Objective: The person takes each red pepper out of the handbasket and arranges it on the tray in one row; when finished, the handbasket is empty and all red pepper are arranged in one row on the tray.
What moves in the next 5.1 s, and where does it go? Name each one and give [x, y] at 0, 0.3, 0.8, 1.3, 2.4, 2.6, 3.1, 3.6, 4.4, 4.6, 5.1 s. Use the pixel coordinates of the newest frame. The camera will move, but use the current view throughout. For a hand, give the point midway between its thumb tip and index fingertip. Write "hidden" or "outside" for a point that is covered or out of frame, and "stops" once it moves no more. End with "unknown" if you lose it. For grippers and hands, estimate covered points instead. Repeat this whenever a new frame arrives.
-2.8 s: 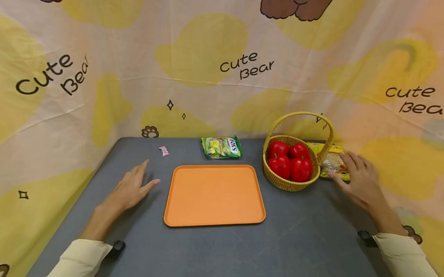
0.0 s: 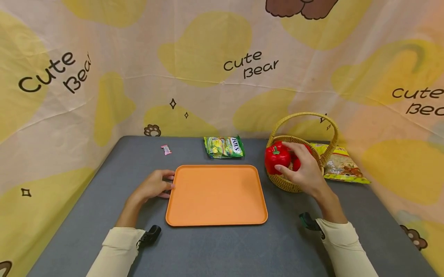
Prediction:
red bell pepper: [277, 158] [263, 164] [237, 172] [214, 174] [189, 171] [187, 170] [186, 170] stops
right hand: [277, 156] [261, 162] [236, 170] [213, 173] [186, 169] [185, 169] [183, 169] [183, 169] [183, 170] [186, 168] [210, 165]

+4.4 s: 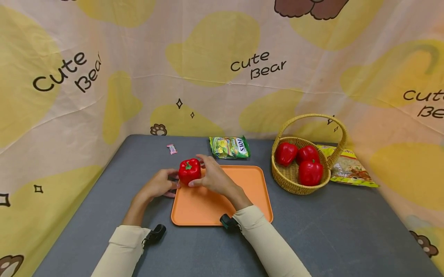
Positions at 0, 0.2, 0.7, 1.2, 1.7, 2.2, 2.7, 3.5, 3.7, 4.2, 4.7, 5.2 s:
red bell pepper: [311, 172] [311, 172] [311, 172] [311, 172] [311, 172] [311, 172] [310, 175] [305, 173] [305, 173] [302, 172] [300, 172] [301, 166]
right hand: [189, 169] [192, 168] [216, 166] [251, 163] [282, 158] [302, 156] [308, 162] [302, 166] [303, 168] [299, 168] [297, 167] [300, 158]

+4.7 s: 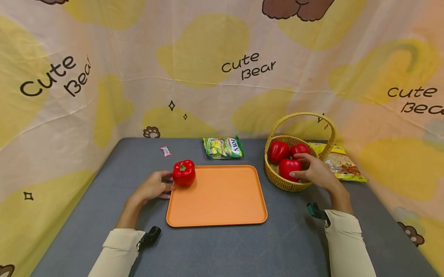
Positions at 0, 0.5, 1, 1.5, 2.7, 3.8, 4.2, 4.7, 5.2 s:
red bell pepper: [291, 169] [291, 163] [278, 158] [250, 165] [212, 173] [206, 171] stops
right hand: [290, 165] [291, 156] [278, 155] [249, 163] [210, 172] [206, 171] [207, 169] [223, 166] [258, 161]

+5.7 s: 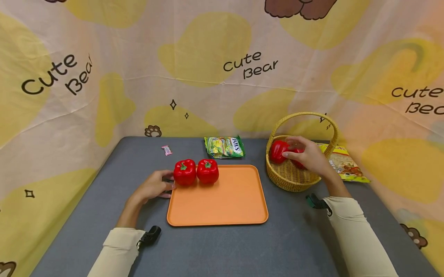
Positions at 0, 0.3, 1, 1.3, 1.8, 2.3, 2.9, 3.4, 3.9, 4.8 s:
red bell pepper: [279, 152] [279, 152] [279, 152] [279, 156] [279, 158] [279, 160] [284, 158] [286, 157] [270, 161] [239, 170]
right hand: [283, 146] [286, 140] [283, 142] [281, 146] [280, 152] [278, 155] [284, 152] [286, 154] [270, 159] [239, 170]

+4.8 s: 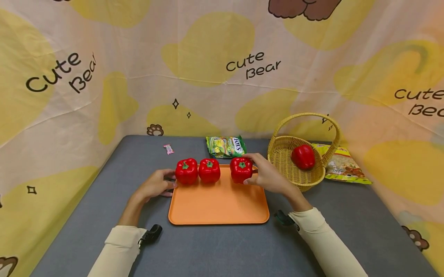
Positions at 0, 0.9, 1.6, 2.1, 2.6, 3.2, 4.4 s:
red bell pepper: [241, 170] [232, 171] stops
right hand: [240, 170] [231, 169] [229, 168] [231, 167] [247, 167] [280, 156] [293, 145]

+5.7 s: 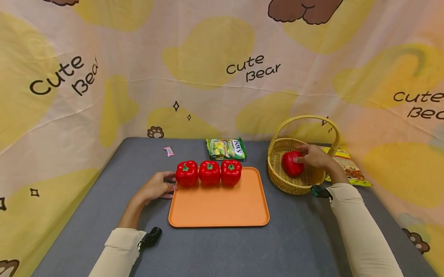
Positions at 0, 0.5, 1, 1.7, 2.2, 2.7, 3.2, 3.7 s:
red bell pepper: hidden [293, 165] [293, 165] [293, 161] [284, 160] [264, 168] [256, 170] [252, 172]

